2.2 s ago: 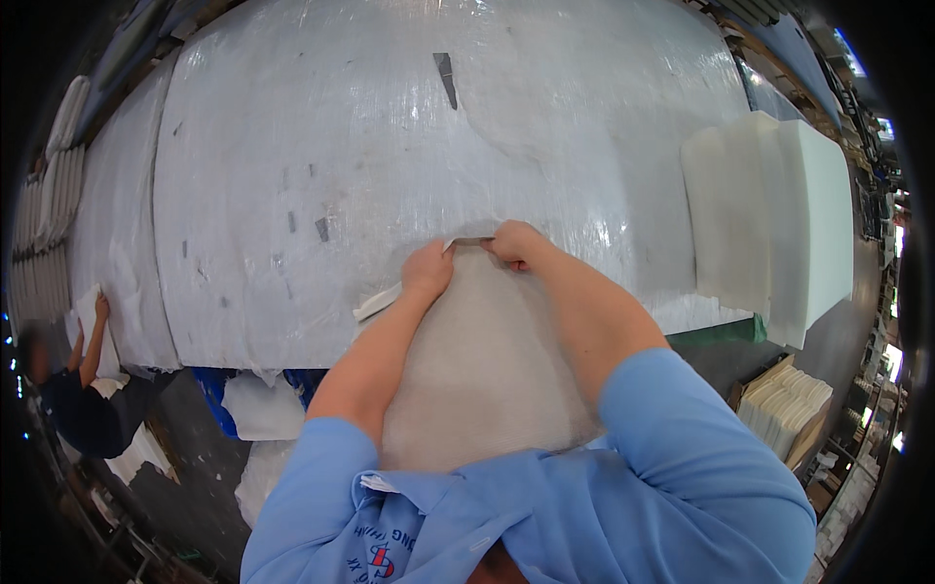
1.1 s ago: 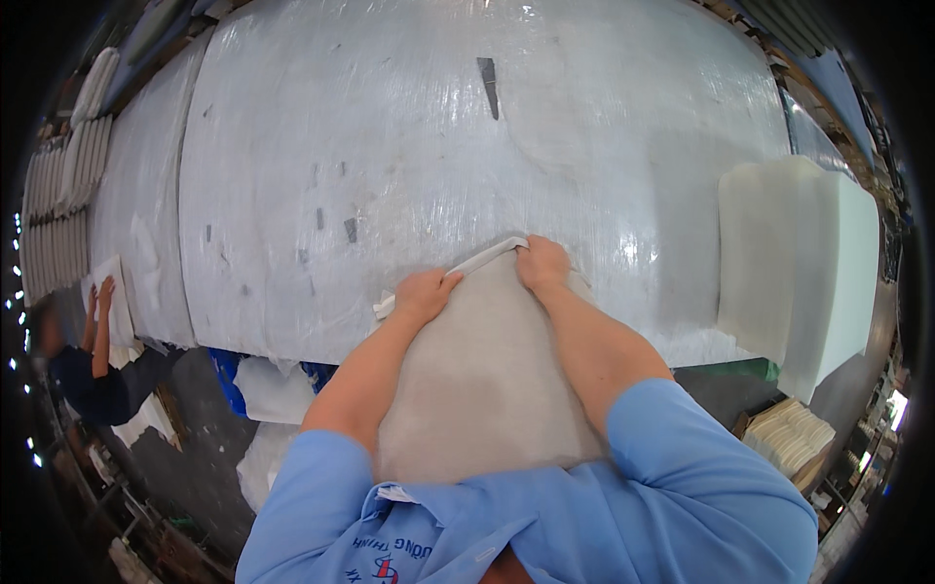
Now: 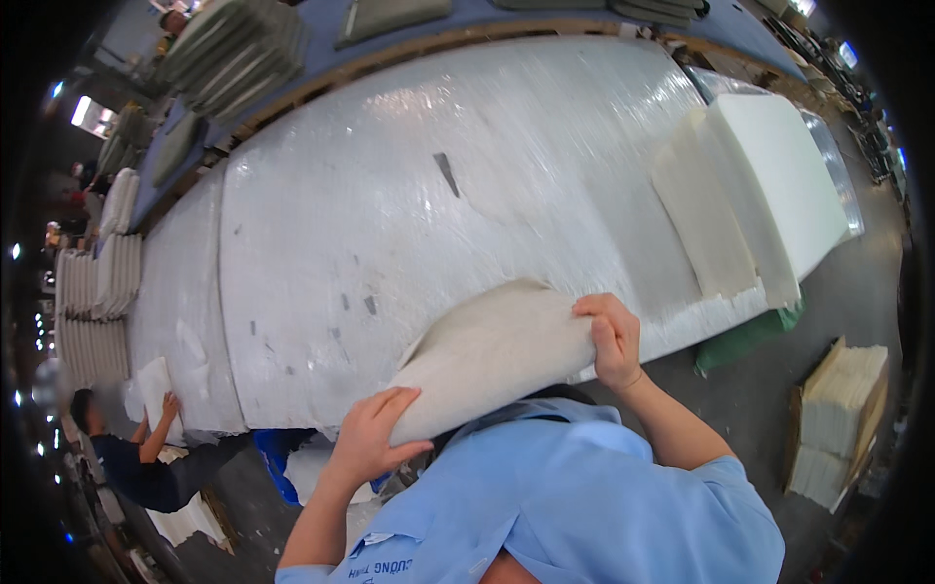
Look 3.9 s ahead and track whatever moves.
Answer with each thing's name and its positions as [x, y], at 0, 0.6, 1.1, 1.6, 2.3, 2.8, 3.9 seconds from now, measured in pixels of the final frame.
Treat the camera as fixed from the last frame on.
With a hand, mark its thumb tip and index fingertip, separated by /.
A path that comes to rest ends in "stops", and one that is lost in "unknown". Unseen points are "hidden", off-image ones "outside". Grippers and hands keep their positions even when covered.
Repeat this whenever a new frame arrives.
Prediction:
light gray fabric-covered cushion: [494, 358] [462, 323] [489, 316] [479, 326] [512, 339] [519, 354] [521, 343]
left hand: [428, 443]/[414, 390] [443, 356]/[409, 312] [490, 342]/[475, 283] [546, 313]/[519, 296] [579, 377]/[547, 328] [556, 314]/[554, 307] [562, 345]/[544, 328]
right hand: [591, 318]/[581, 311] [531, 311]/[539, 254] [539, 304]/[548, 247] [551, 278]/[557, 280] [604, 316]/[581, 331] [593, 284]/[560, 305] [590, 336]/[581, 340]

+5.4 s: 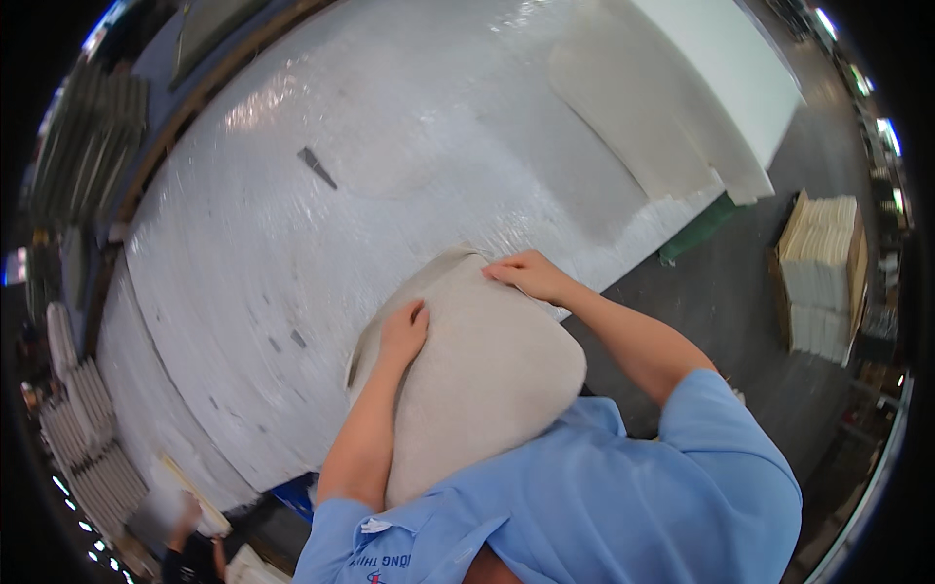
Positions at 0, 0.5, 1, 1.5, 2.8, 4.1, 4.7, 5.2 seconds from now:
light gray fabric-covered cushion: [475, 372] [440, 362] [413, 356] [367, 398] [343, 448] [432, 358] [505, 326] [457, 294]
left hand: [425, 309]/[422, 298] [464, 403]/[426, 339] [394, 431]/[352, 411] [288, 461]/[306, 442] [319, 459]/[314, 441] [313, 352]/[325, 314] [328, 190]/[357, 164] [356, 125]/[393, 129]
right hand: [490, 271]/[487, 275] [462, 333]/[468, 311] [496, 238]/[479, 232] [456, 260]/[468, 270] [373, 444]/[328, 415] [543, 448]/[499, 392] [664, 454]/[575, 366] [510, 308]/[485, 255]

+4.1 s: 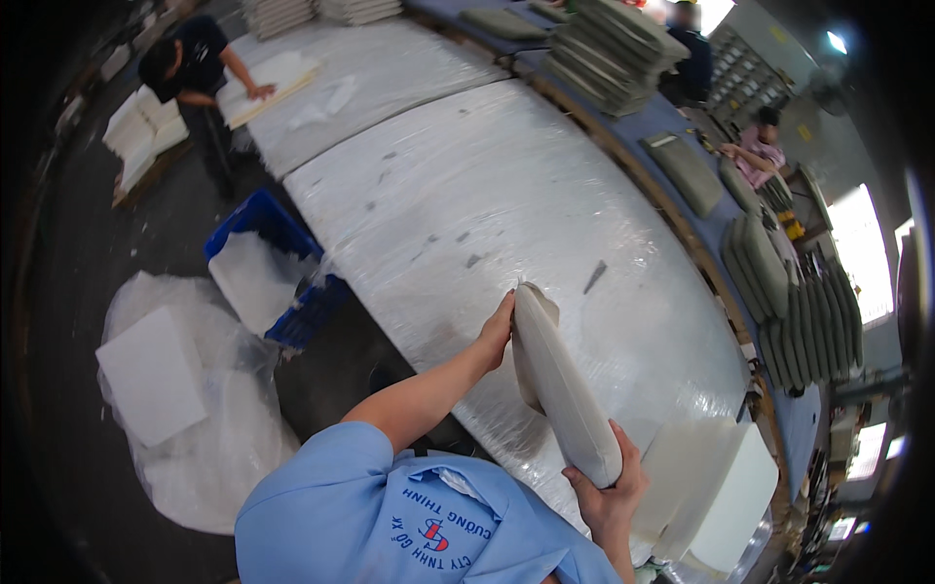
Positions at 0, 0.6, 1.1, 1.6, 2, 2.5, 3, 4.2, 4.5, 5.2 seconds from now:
light gray fabric-covered cushion: [561, 387] [601, 425] [588, 395] [581, 368] [597, 378] [588, 380] [583, 385] [581, 383] [579, 356] [513, 381]
left hand: [511, 289]/[521, 294] [632, 307]/[641, 321] [666, 321]/[658, 338] [653, 298]/[653, 301] [671, 316]/[670, 324] [674, 310]/[669, 321] [683, 308]/[675, 324] [685, 295]/[671, 311] [665, 263]/[658, 281] [444, 301]/[463, 311]
right hand: [560, 472]/[616, 426] [616, 529]/[620, 463] [619, 423]/[626, 404] [637, 379]/[663, 370] [675, 351]/[681, 342] [697, 326]/[682, 330] [691, 308]/[686, 316] [692, 299]/[682, 305] [670, 288]/[666, 297] [622, 400]/[611, 400]

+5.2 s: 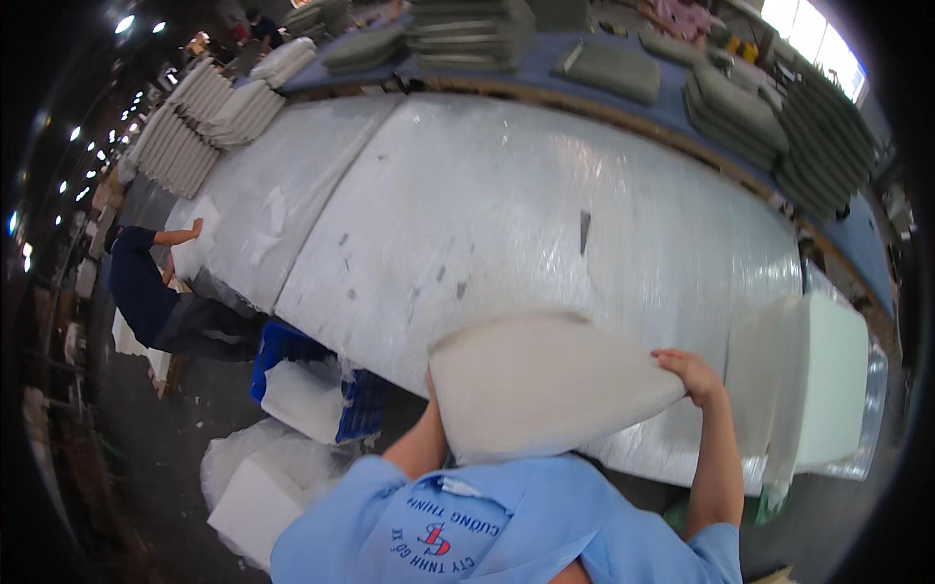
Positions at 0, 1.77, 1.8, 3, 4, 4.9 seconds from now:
light gray fabric-covered cushion: [544, 387] [586, 422] [587, 421] [593, 412] [611, 377] [686, 363]
left hand: [447, 348]/[471, 344] [488, 464]/[489, 463] [490, 461]/[491, 462] [511, 438]/[512, 452] [481, 390]/[500, 376] [728, 374]/[738, 321]
right hand: [661, 351]/[653, 353] [658, 379]/[660, 382] [658, 381]/[660, 382] [662, 395]/[668, 387] [695, 327]/[693, 322] [733, 386]/[758, 323]

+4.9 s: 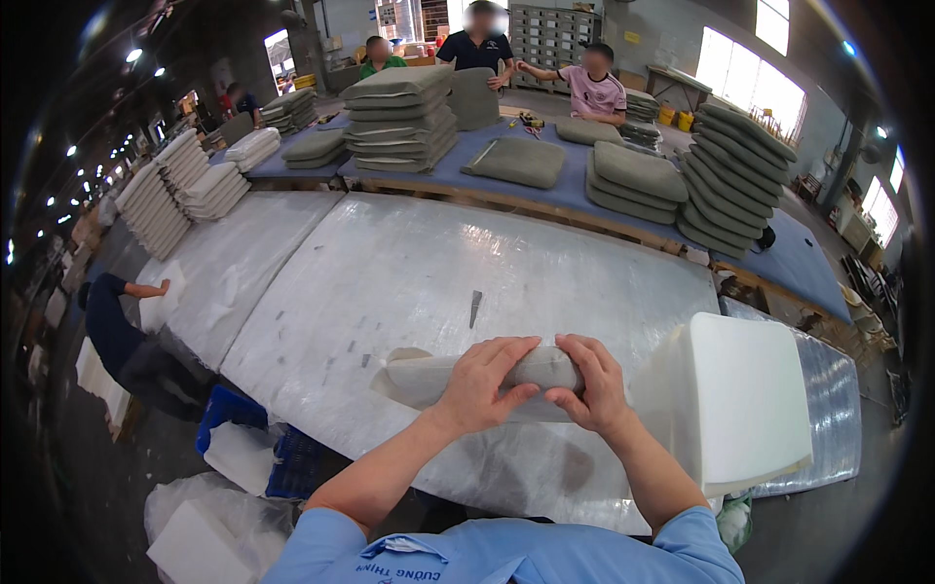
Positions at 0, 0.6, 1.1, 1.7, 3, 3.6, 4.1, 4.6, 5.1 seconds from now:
light gray fabric-covered cushion: [482, 380] [491, 379] [494, 375] [488, 379] [503, 374] [499, 361] [490, 381] [466, 388] [470, 434]
left hand: [538, 389]/[536, 339] [556, 376]/[553, 360] [549, 382]/[542, 361] [552, 403]/[536, 378] [566, 396]/[566, 355] [565, 381]/[563, 334] [547, 409]/[541, 364] [527, 403]/[523, 382] [465, 478]/[435, 441]
right hand: [542, 398]/[562, 339] [557, 382]/[574, 363] [545, 413]/[565, 363] [546, 408]/[565, 383] [562, 397]/[602, 365] [562, 378]/[582, 338] [559, 428]/[565, 372] [537, 438]/[543, 383] [540, 435]/[533, 393]

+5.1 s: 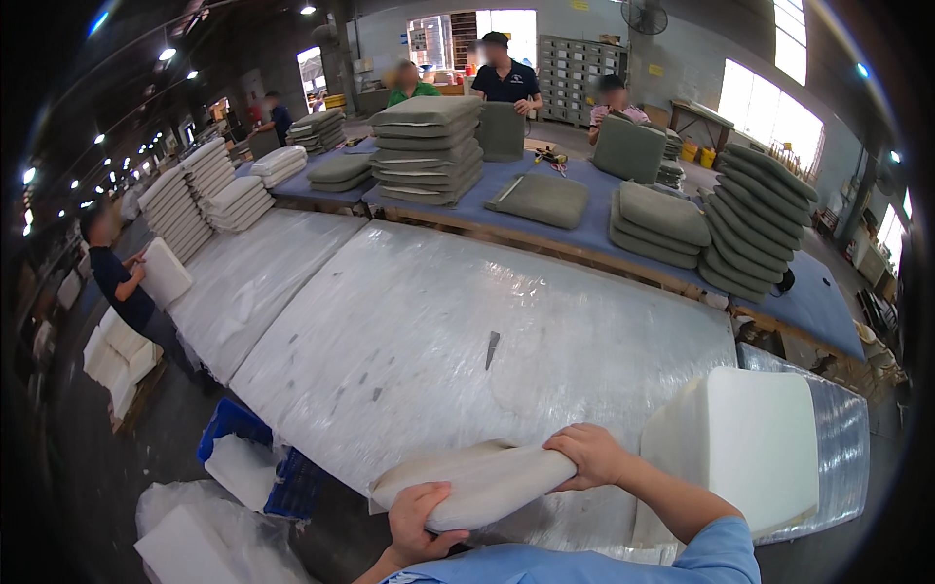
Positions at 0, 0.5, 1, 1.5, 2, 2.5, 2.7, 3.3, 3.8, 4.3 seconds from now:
light gray fabric-covered cushion: [479, 485] [437, 492] [431, 491] [425, 497] [408, 508] [414, 514] [418, 509] [443, 498] [435, 501] [422, 507]
left hand: [470, 529]/[443, 491] [325, 522]/[356, 521] [311, 520]/[347, 519] [335, 514]/[358, 512] [370, 527]/[360, 505] [382, 537]/[372, 513] [388, 541]/[375, 516] [389, 531]/[383, 514] [406, 529]/[388, 511] [396, 530]/[394, 518]
right hand: [549, 488]/[546, 447] [448, 511]/[438, 472] [444, 501]/[436, 464] [448, 503]/[440, 466] [449, 502]/[441, 463] [459, 512]/[451, 473] [466, 514]/[455, 474] [427, 552]/[393, 522] [465, 504]/[440, 478] [456, 535]/[430, 503]

